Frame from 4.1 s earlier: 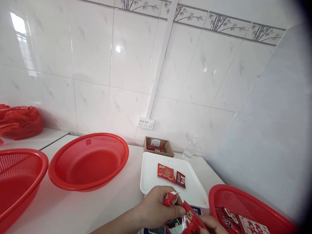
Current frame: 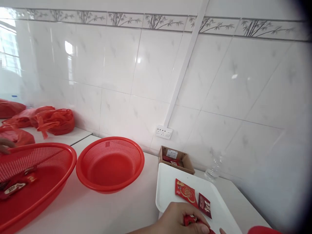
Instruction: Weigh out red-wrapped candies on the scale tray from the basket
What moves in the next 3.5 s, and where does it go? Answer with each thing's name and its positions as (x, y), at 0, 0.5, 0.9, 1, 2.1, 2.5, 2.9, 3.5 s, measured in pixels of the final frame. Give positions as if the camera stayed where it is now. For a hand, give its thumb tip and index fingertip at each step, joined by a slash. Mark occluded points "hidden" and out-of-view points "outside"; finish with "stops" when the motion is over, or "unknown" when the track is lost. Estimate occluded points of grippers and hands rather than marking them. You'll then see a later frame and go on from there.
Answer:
small red and gold wrapped candy: (190, 220) (188, 218) (165, 184) (167, 184) (175, 191) (179, 201) (180, 201) (184, 206)
large red candy packet: hidden hidden hidden outside (195, 215) (199, 217) (199, 217) (201, 214)
left hand: (214, 231)/(212, 231) (207, 232)/(205, 229) (170, 185)/(169, 167) (172, 185)/(168, 166) (178, 196)/(181, 191) (183, 210)/(180, 203) (175, 207)/(176, 202) (180, 214)/(182, 213)

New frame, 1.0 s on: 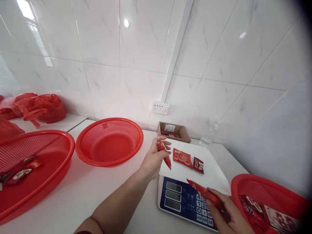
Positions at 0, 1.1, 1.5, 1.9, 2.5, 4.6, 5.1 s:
small red and gold wrapped candy: (165, 155) (173, 158) (176, 166) (177, 165) (181, 169) (182, 164) (182, 164)
large red candy packet: (205, 193) (190, 174) (194, 175) stops
left hand: (169, 155)/(166, 139) (175, 162)/(178, 158) (180, 172)/(177, 167) (173, 171)/(173, 167) (177, 176)/(179, 174) (171, 153)/(174, 149) (125, 143)/(105, 130)
right hand: (206, 196)/(205, 187) (198, 197)/(194, 188) (197, 199)/(193, 191) (197, 198)/(193, 188) (193, 192)/(195, 180) unknown

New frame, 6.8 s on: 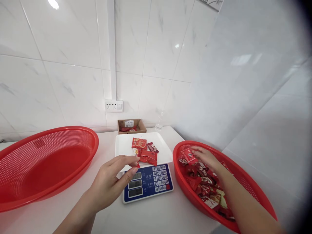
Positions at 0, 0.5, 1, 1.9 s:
right hand: (194, 151)/(191, 148) (192, 151)/(189, 150) (192, 167)/(190, 166) (194, 151)/(192, 154)

